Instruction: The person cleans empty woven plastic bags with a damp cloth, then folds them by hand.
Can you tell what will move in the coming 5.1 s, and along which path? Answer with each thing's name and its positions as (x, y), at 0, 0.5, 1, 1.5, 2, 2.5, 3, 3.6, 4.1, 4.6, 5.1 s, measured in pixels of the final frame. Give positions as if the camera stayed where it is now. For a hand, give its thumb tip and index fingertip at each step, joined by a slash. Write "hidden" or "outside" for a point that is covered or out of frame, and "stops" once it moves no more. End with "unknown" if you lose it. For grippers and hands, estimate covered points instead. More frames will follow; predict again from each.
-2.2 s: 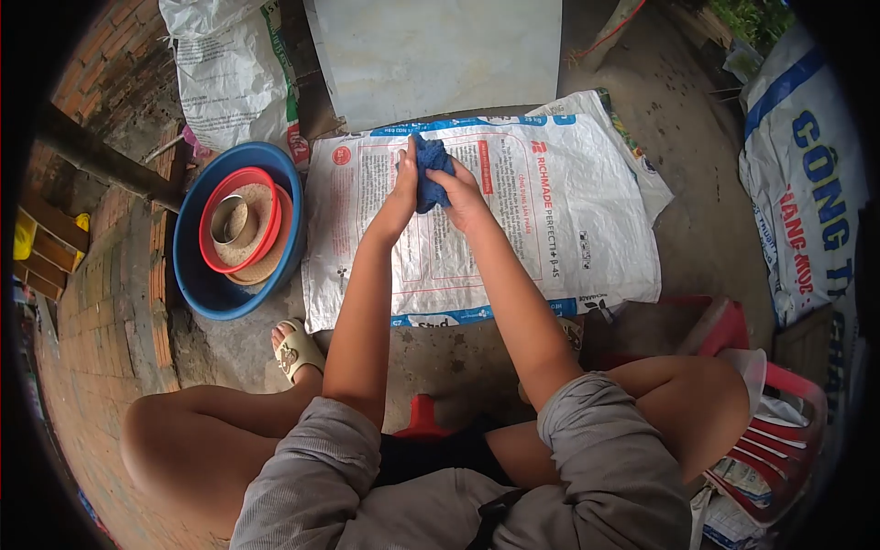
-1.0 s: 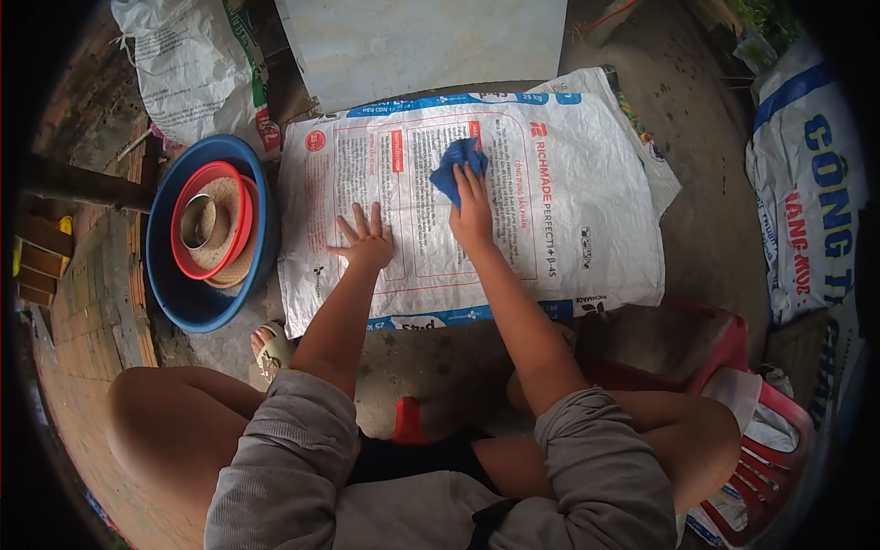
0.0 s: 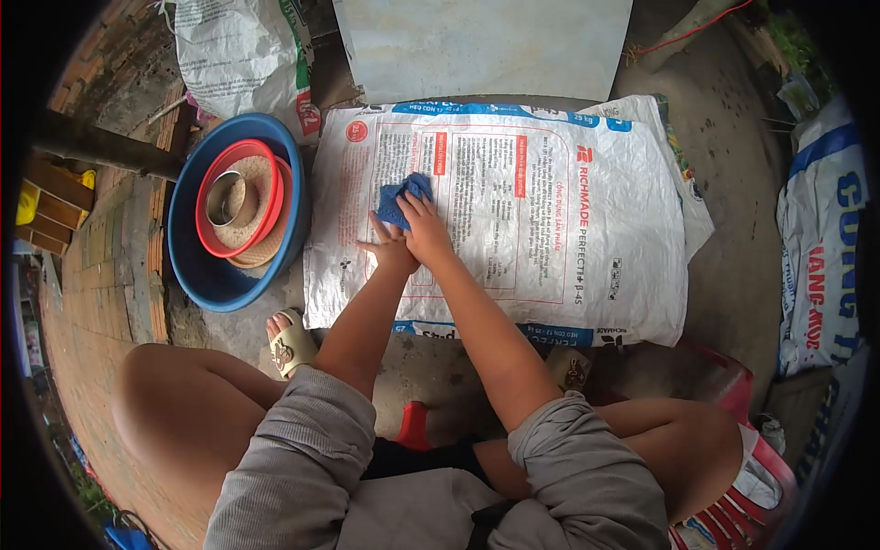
blue cleaning cloth: (404, 198) (654, 196) (440, 209) (551, 186) (400, 210) (444, 236) (362, 173) (501, 204) (380, 165) (427, 158) (491, 156)
right hand: (410, 231)/(394, 204) (630, 203)/(651, 188) (456, 231)/(427, 213) (530, 201)/(548, 179) (414, 203)/(409, 190) (501, 238)/(520, 218) unknown

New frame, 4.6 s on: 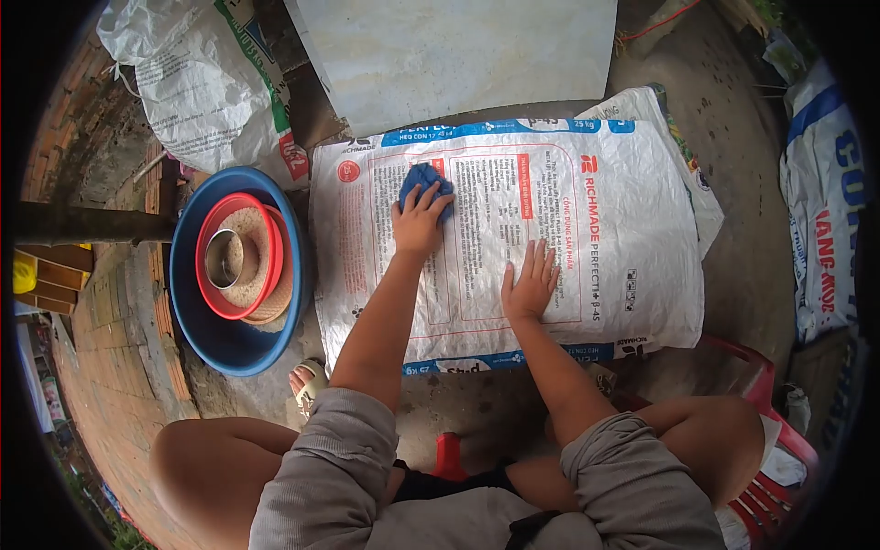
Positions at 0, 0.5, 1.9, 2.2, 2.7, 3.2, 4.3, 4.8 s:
blue cleaning cloth: (426, 191) (493, 182) (341, 240) (403, 257) (329, 288) (469, 292) (330, 280) (480, 289)
left hand: (433, 222)/(447, 198) (495, 216)/(514, 202) (364, 260)/(365, 231) (417, 285)/(426, 257) (357, 299)/(351, 272) (468, 320)/(489, 300) (352, 293)/(342, 267) (473, 317)/(495, 297)

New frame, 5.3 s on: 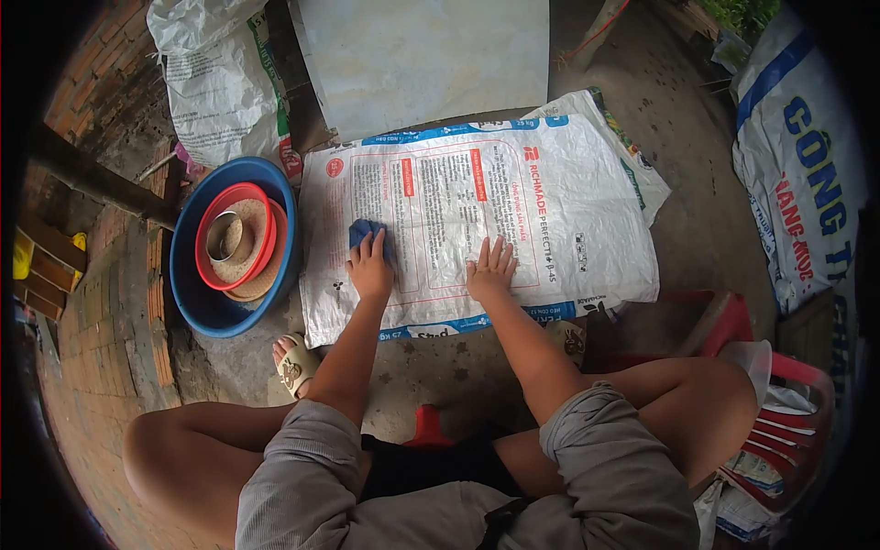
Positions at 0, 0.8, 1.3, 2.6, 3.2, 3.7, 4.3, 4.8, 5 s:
blue cleaning cloth: (369, 239) (372, 235) (469, 197) (388, 238) (530, 172) (500, 168) (507, 167) (361, 244) (399, 231)
left hand: (381, 261)/(384, 233) (374, 231)/(366, 213) (415, 221)/(403, 199) (449, 257)/(494, 307) (453, 113)/(483, 179) (427, 78)/(448, 120) (394, 83)/(406, 113) (367, 102)/(375, 137) (328, 125)/(338, 163)

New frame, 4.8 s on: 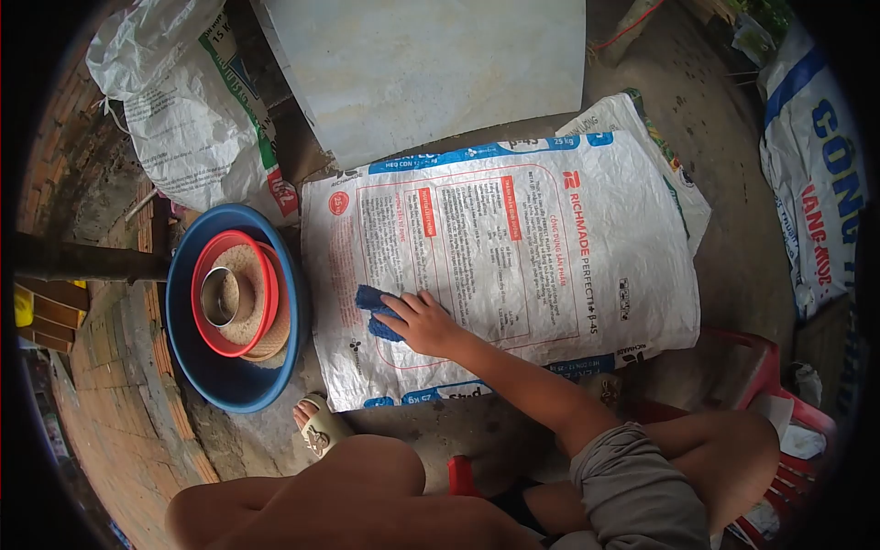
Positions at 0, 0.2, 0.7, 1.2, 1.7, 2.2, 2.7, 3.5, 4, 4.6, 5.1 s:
blue cleaning cloth: (380, 311) (423, 287) (489, 263) (487, 260) (411, 307) (544, 252) (426, 266) (421, 282) (418, 289) (418, 290) (380, 279)
right hand: (406, 323)/(385, 307) (441, 304)/(425, 286) (489, 292)/(488, 262) (496, 286)/(491, 262) (427, 330)/(410, 306) (532, 272)/(541, 251) (438, 260)/(425, 249) unknown

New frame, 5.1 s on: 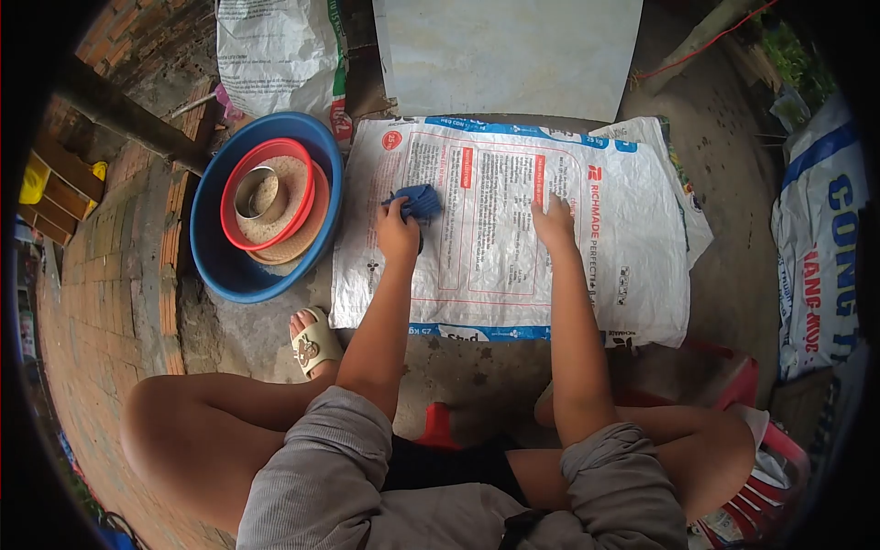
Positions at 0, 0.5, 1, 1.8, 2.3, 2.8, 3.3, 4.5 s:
blue cleaning cloth: (415, 208) (479, 226) (385, 179) (401, 187) (505, 235) (368, 202) (490, 226) (395, 193)
left hand: (414, 219)/(413, 201) (500, 259)/(500, 218) (393, 187)/(390, 167) (407, 200)/(411, 180) (508, 248)/(522, 232) (385, 203)/(381, 178) (490, 237)/(503, 222) (397, 204)/(402, 182)
right hand: (533, 202)/(555, 194) (517, 248)/(539, 227) unknown

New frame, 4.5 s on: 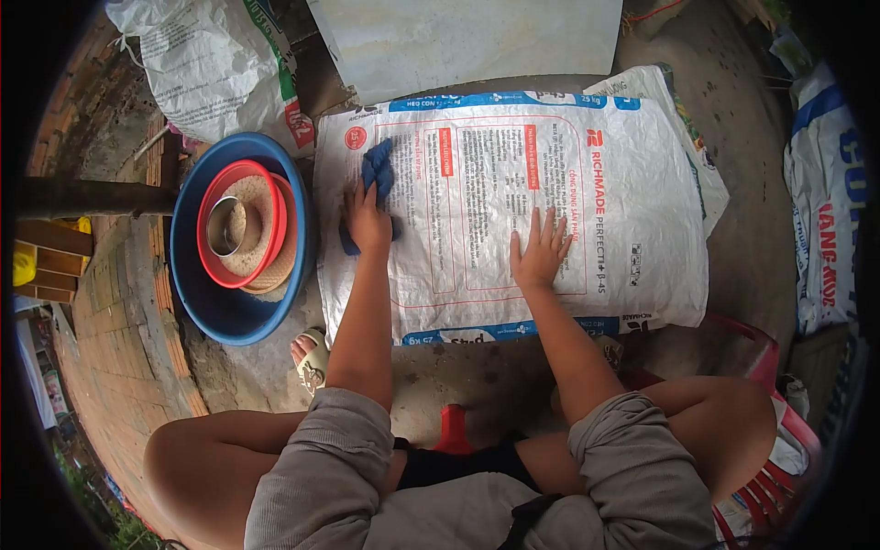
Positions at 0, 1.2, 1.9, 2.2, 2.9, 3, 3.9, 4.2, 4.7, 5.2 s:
blue cleaning cloth: (370, 195) (408, 199) (352, 204) (451, 195) (356, 205) (383, 201) (361, 213) (492, 242) (340, 245) (436, 266)
left hand: (375, 207)/(376, 182) (424, 211)/(422, 184) (359, 211)/(354, 190) (456, 217)/(463, 188) (367, 215)/(363, 190) (395, 214)/(393, 186) (377, 222)/(369, 197) (499, 257)/(508, 238) (359, 252)/(347, 229) (441, 278)/(451, 254)

